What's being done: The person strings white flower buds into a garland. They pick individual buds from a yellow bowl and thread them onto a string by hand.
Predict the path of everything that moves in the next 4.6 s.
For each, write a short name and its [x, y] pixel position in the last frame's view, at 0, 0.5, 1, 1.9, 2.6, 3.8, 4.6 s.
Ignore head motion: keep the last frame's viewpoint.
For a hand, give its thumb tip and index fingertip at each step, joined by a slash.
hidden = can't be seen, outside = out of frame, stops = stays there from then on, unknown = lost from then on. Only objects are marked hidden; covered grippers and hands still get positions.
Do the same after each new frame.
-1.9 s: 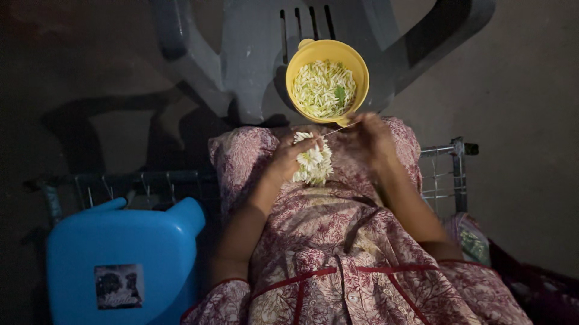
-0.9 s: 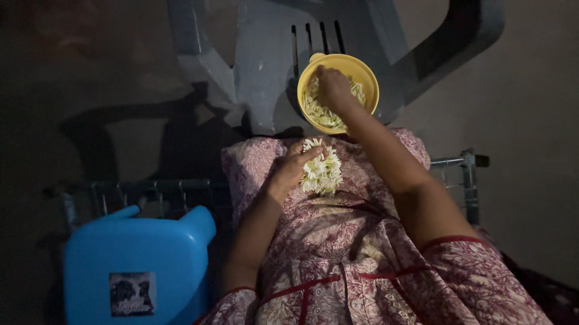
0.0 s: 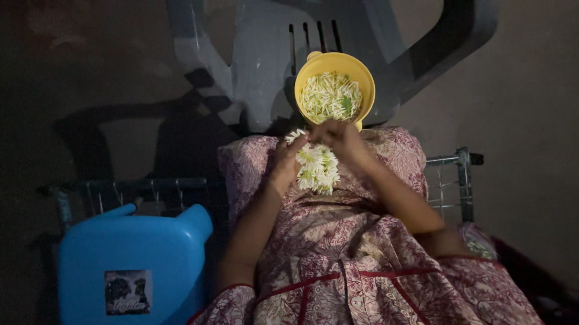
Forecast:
right hand: [325, 131]/[320, 137] [327, 89]/[327, 91] [315, 135]/[314, 135] [329, 84]/[329, 79] [317, 136]/[314, 136] [316, 139]/[313, 137] [332, 107]/[323, 109]

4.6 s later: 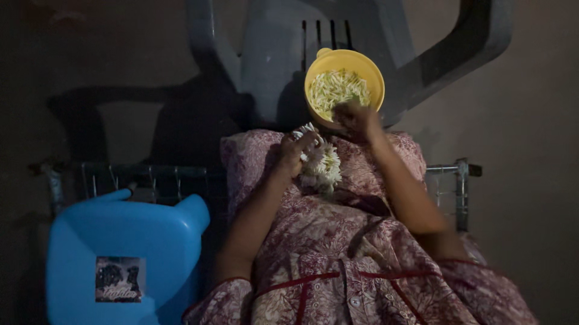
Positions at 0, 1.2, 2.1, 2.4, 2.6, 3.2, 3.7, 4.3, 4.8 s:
left hand: [315, 135]/[312, 132] [326, 154]/[323, 145] [322, 151]/[325, 146] [332, 161]/[336, 156] [330, 153]/[331, 144] [328, 161]/[330, 149] [319, 143]/[320, 135] [326, 156]/[325, 146] [323, 148]/[326, 140]
right hand: [344, 108]/[335, 109] [342, 130]/[331, 130] [338, 146]/[335, 152] [366, 150]/[362, 141] [392, 136]/[396, 126] [343, 150]/[338, 137] [355, 141]/[344, 134] [430, 133]/[421, 139] [337, 96]/[337, 94]

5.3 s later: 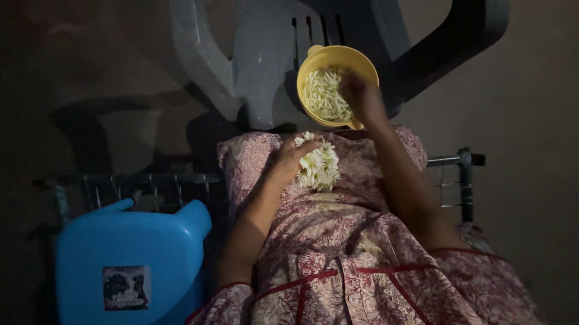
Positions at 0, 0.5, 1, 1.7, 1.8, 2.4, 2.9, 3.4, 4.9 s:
yellow bowl of flower buds: [338, 86] [338, 86] [338, 86] [338, 86] [338, 86] [338, 86] [338, 65] [330, 83] [327, 79]
left hand: [315, 145]/[314, 135] [309, 139]/[308, 134] [313, 141]/[311, 134] [311, 146]/[310, 135] [307, 141]/[307, 134] [303, 135]/[303, 129] [305, 143]/[306, 132] [301, 153]/[313, 139] [305, 143]/[309, 132]
right hand: [341, 90]/[342, 90] [328, 127]/[326, 134] [326, 75]/[328, 70] [336, 71]/[338, 69] [342, 76]/[341, 76] [313, 137]/[314, 137] [323, 87]/[330, 86] [319, 125]/[327, 122] [344, 74]/[338, 74]

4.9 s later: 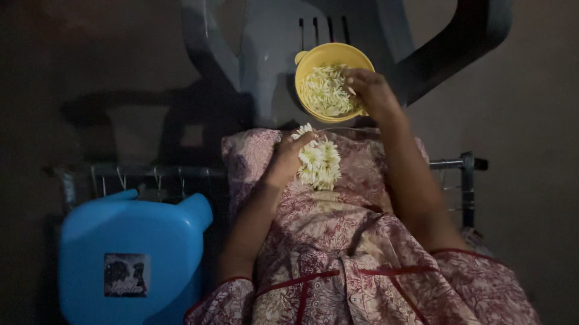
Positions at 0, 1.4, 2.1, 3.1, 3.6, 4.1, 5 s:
left hand: [308, 144]/[313, 133] [317, 141]/[310, 128] [329, 158]/[335, 155] [321, 154]/[325, 139] [318, 152]/[318, 136] [317, 142]/[313, 134] [319, 149]/[320, 140]
right hand: [349, 77]/[344, 77] [341, 131]/[338, 139] [333, 142]/[328, 145] [335, 144]/[333, 154] [349, 134]/[358, 151] [336, 154]/[322, 133] [430, 127]/[428, 140]

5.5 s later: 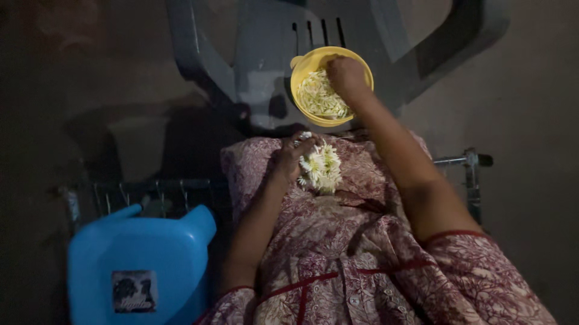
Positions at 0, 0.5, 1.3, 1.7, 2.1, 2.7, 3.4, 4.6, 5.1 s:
left hand: [313, 142]/[314, 138] [314, 140]/[318, 136] [314, 141]/[316, 139] [310, 139]/[313, 136] [312, 141]/[314, 136] [311, 139]/[311, 135] [308, 138]/[306, 129] [310, 139]/[310, 132] [302, 133]/[304, 131]
right hand: [332, 73]/[332, 69] [325, 77]/[323, 73] [317, 88]/[325, 86] [330, 80]/[329, 76] [318, 138]/[318, 145] [319, 139]/[317, 144] [325, 118]/[332, 114] [332, 79]/[330, 78] [313, 138]/[311, 133]

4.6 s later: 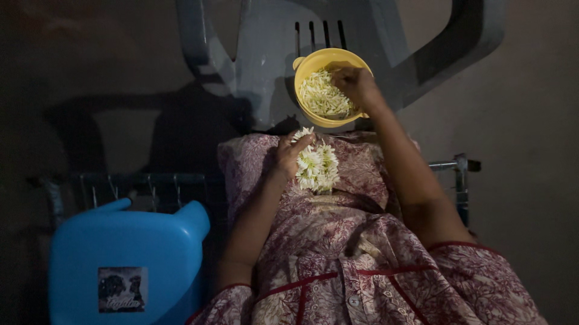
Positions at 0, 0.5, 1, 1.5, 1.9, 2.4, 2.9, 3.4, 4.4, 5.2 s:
left hand: [310, 138]/[311, 131] [303, 132]/[305, 130] [306, 137]/[305, 130] [307, 137]/[308, 131] [304, 134]/[305, 129] [308, 137]/[307, 133] [311, 142]/[311, 132] [312, 138]/[308, 132] [323, 150]/[321, 140] [311, 138]/[300, 132]
right hand: [335, 80]/[334, 78] [315, 138]/[313, 133] [331, 91]/[333, 87] [306, 74]/[312, 74] [335, 94]/[324, 104] [316, 139]/[311, 135] [331, 138]/[327, 143] [335, 141]/[332, 145] [342, 140]/[333, 148] [330, 152]/[316, 131]

